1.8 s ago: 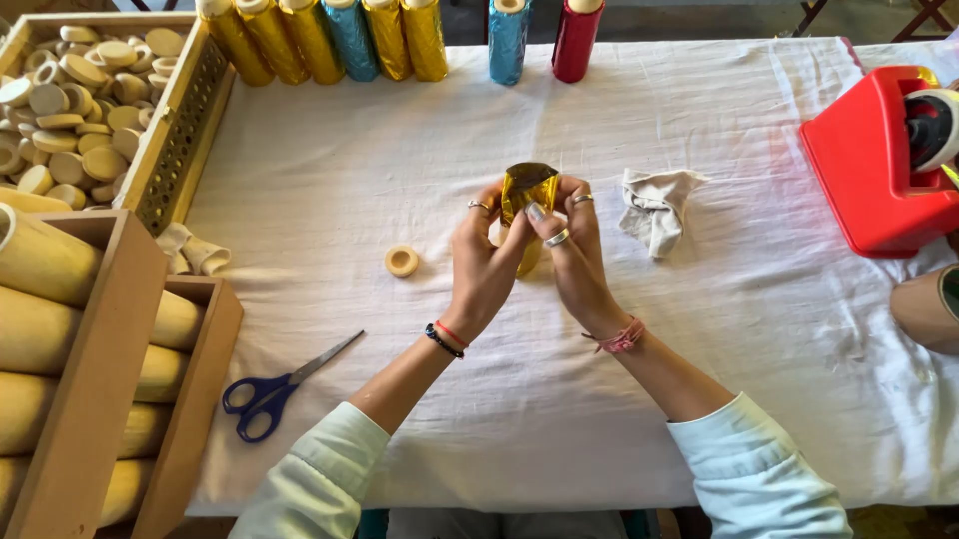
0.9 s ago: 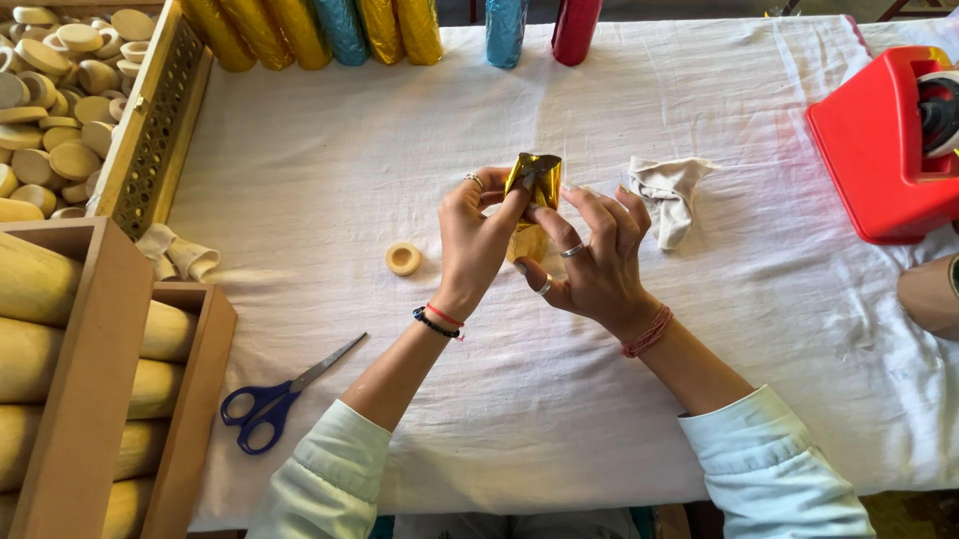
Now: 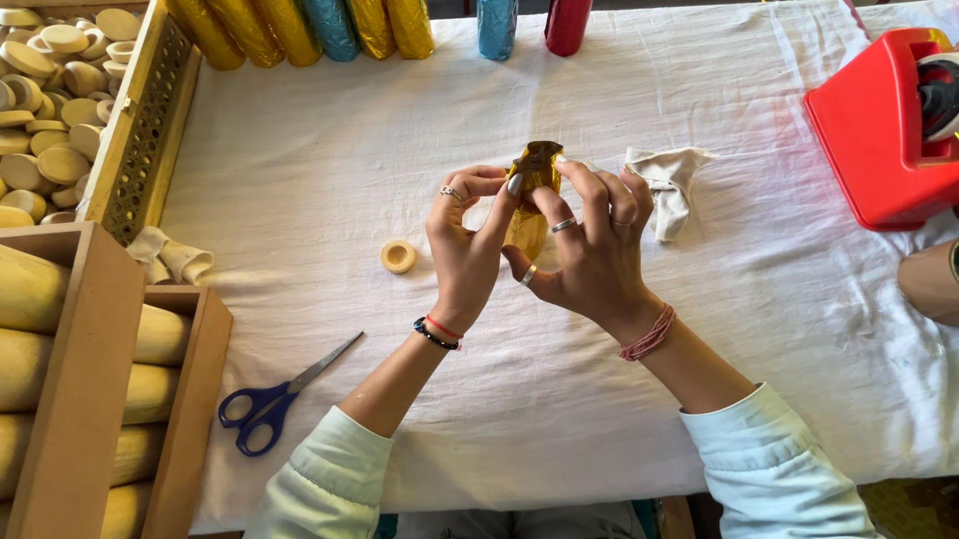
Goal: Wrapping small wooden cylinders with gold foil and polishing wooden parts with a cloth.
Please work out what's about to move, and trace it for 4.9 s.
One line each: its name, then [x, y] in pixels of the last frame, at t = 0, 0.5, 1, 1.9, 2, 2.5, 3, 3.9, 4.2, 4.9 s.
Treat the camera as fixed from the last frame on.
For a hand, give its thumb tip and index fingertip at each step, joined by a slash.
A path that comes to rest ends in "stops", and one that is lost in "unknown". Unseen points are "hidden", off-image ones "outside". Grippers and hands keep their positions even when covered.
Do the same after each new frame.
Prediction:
gold foil-wrapped cylinder: [532, 199] [538, 202] [542, 203] [540, 203] [541, 203] [537, 211] [534, 216] stops
left hand: [512, 188]/[508, 193] [515, 217]/[526, 189] [529, 220]/[528, 189] [535, 202]/[528, 197] [537, 207]/[528, 204] [528, 210]/[530, 201] [525, 206]/[524, 154] [528, 205]/[540, 176] [497, 193]/[534, 187] [532, 231]/[537, 196]
right hand: [500, 245]/[540, 190] [520, 236]/[543, 193] [578, 191]/[577, 166] [566, 189]/[559, 173] [566, 187]/[559, 174] [556, 192]/[538, 166] [550, 196]/[544, 180] [550, 236]/[542, 197] [546, 235]/[537, 205] [547, 233]/[553, 202]

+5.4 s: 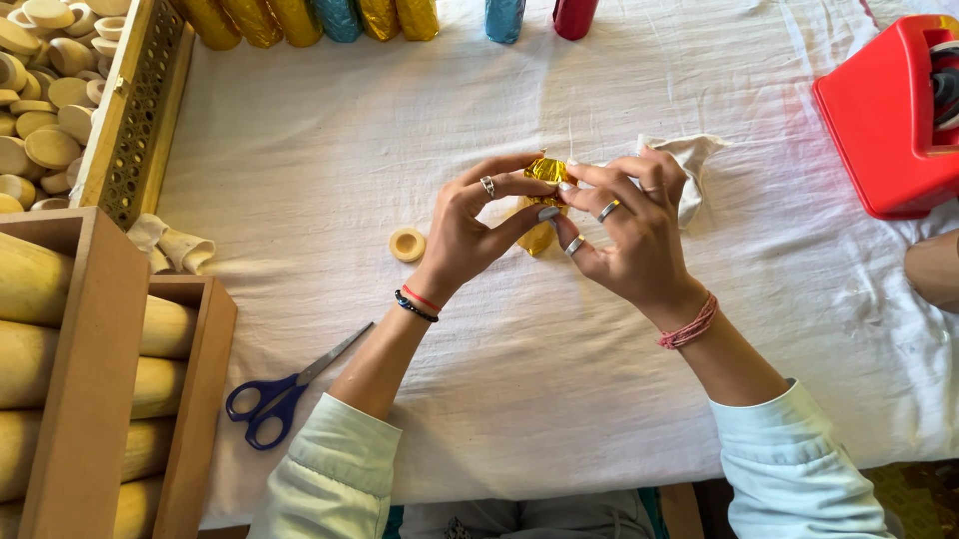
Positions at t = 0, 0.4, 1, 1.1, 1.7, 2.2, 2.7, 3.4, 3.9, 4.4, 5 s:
gold foil-wrapped cylinder: [544, 205] [554, 200] [560, 195] [562, 197] [564, 199] [560, 195] [560, 195] [547, 191] stops
piece of clear tape: hidden hidden hidden hidden outside outside [847, 158] [567, 159] [569, 156] hidden hidden
left hand: [545, 212]/[548, 185] [556, 205]/[560, 179] stops
right hand: [557, 219]/[567, 199] [570, 215]/[584, 181] outside outside outside outside outside [589, 154]/[594, 137] [579, 151]/[585, 144] [569, 159]/[579, 154] [559, 167]/[578, 168]

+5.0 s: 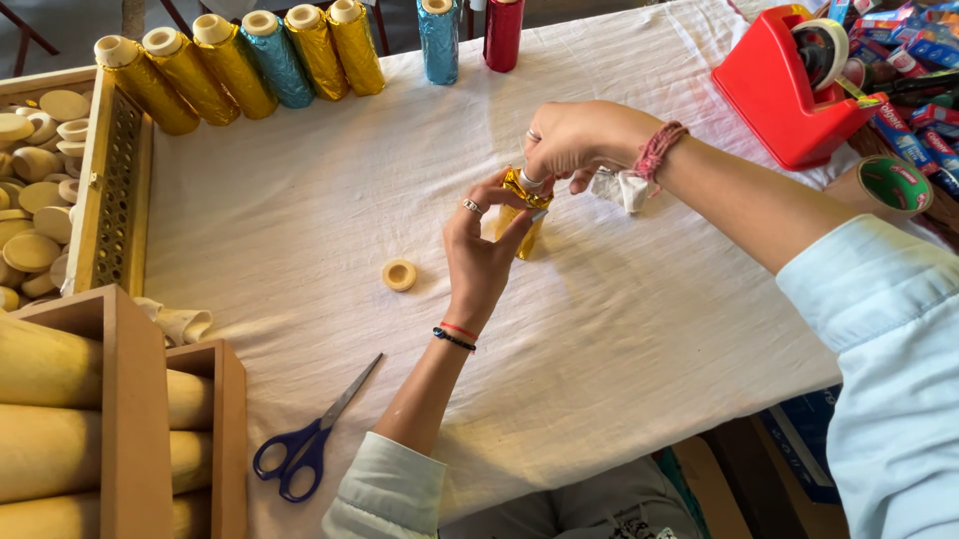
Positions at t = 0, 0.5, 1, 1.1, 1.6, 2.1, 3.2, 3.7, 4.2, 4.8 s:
gold foil-wrapped cylinder: [526, 210] [526, 209] [526, 208] [526, 209] [531, 210] [507, 194] [549, 228] stops
left hand: [531, 215]/[518, 199] [531, 215]/[525, 182] [530, 215]/[518, 184] [535, 219]/[506, 173] [545, 232]/[494, 156] [474, 186]/[444, 171] [535, 228]/[543, 200] [532, 218]/[534, 197] [529, 238]/[532, 225] [544, 237]/[542, 226]
right hand: [527, 184]/[545, 182] [539, 190]/[560, 180] [550, 166]/[560, 203] [550, 163]/[567, 203] [581, 161]/[566, 218] [581, 216]/[571, 179] [555, 252]/[553, 198] [546, 252]/[558, 216] [552, 247]/[549, 226] [553, 253]/[571, 209]

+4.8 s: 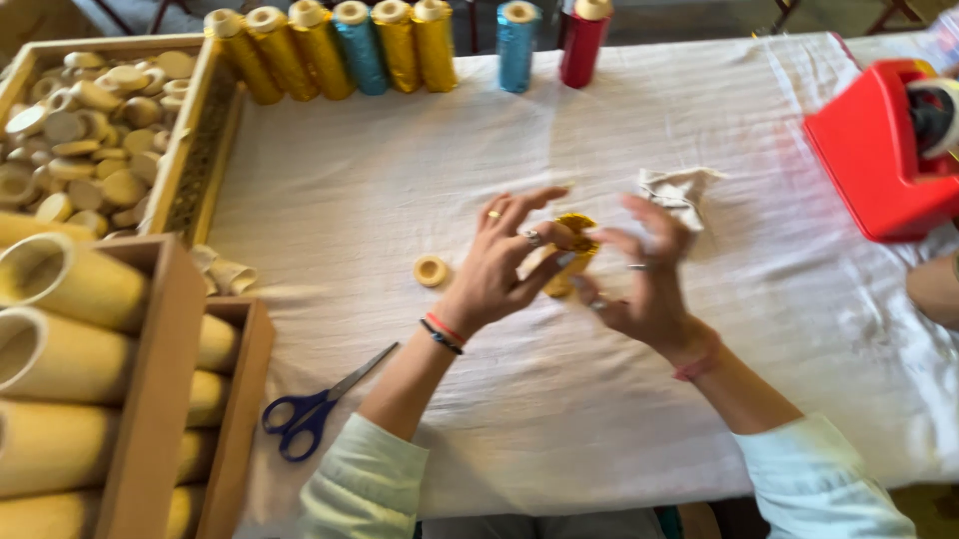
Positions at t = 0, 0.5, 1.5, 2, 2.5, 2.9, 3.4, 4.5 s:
gold foil-wrapped cylinder: [569, 250] [600, 255] [582, 249] [584, 256] [582, 255] [581, 254] [584, 253] [550, 122]
wooden ring cap: [432, 271] [474, 261] [593, 233] [595, 239] [586, 236] [588, 236] [589, 236] [561, 94]
left hand: [567, 258]/[566, 247] [597, 277]/[593, 249] [586, 263]/[560, 217] [574, 260]/[564, 213] [569, 250]/[564, 213] [569, 253]/[565, 214] [571, 253]/[565, 213] [501, 212]/[500, 195]
right hand: [574, 276]/[599, 235] [444, 300]/[434, 276] [604, 257]/[590, 231] [612, 261]/[590, 243] [595, 256]/[584, 238] [598, 257]/[584, 241] [599, 261]/[602, 202] [546, 142]/[556, 105]

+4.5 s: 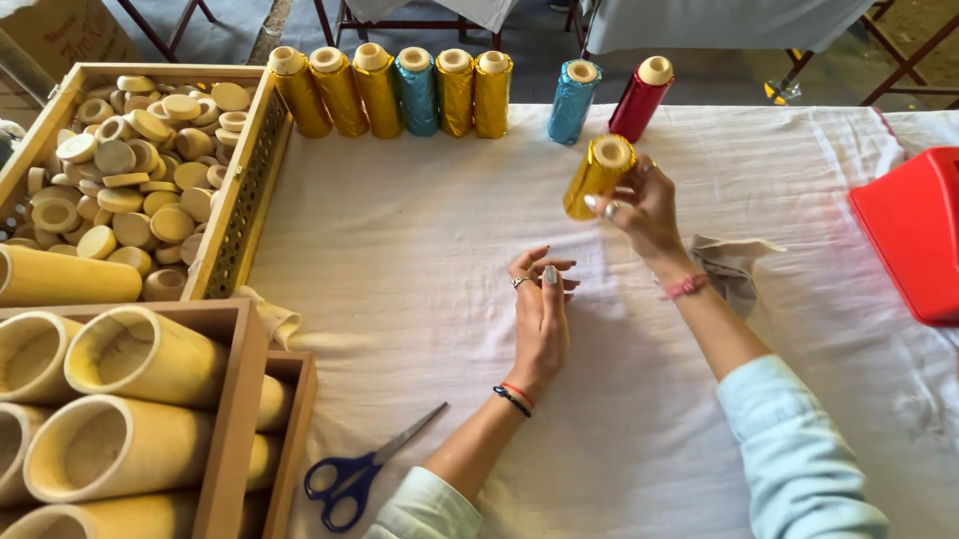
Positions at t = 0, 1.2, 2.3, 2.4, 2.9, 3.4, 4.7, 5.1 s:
gold foil-wrapped cylinder: [598, 178] [518, 129] [518, 129] [518, 129] [520, 130] [541, 100] [528, 102] [528, 102]
wooden ring cap: [611, 151] [522, 100] [522, 100] [522, 100] [527, 100] [543, 71] [533, 71] [533, 71]
blue foil-wrapped cylinder: [572, 102] [577, 105] [594, 103] stops
small white cloth: [730, 269] [730, 269] [730, 269] [730, 269] [730, 269] [730, 269] hidden [702, 276]
right hand: [594, 198]/[605, 161] [547, 126]/[592, 110] [568, 119]/[618, 109] [563, 110]/[604, 106] [511, 118]/[527, 81] [533, 90]/[542, 48] unknown

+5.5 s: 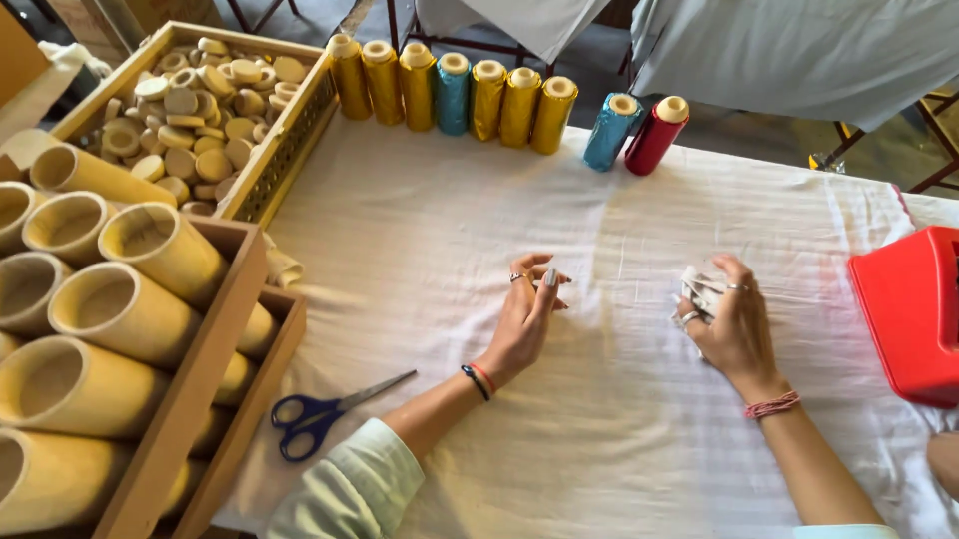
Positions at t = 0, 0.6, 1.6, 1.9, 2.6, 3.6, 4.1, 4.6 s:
small white cloth: [701, 295] [715, 288] [716, 280] [714, 282] [722, 279] [719, 279] [720, 278] [725, 286]
small round wooden piece: hidden hidden hidden hidden hidden [225, 95] [203, 74] [565, 249]
left hand: [553, 273]/[549, 257] [347, 98]/[316, 75] [276, 100]/[243, 109] [258, 110]/[218, 105] [258, 117]/[205, 101] [252, 107]/[247, 103] [257, 94]/[239, 76] [567, 244]/[572, 226]
right hand: [684, 299]/[717, 258] [705, 280]/[719, 277] [702, 282]/[718, 279] [700, 286]/[716, 283] [705, 284]/[721, 281] stops

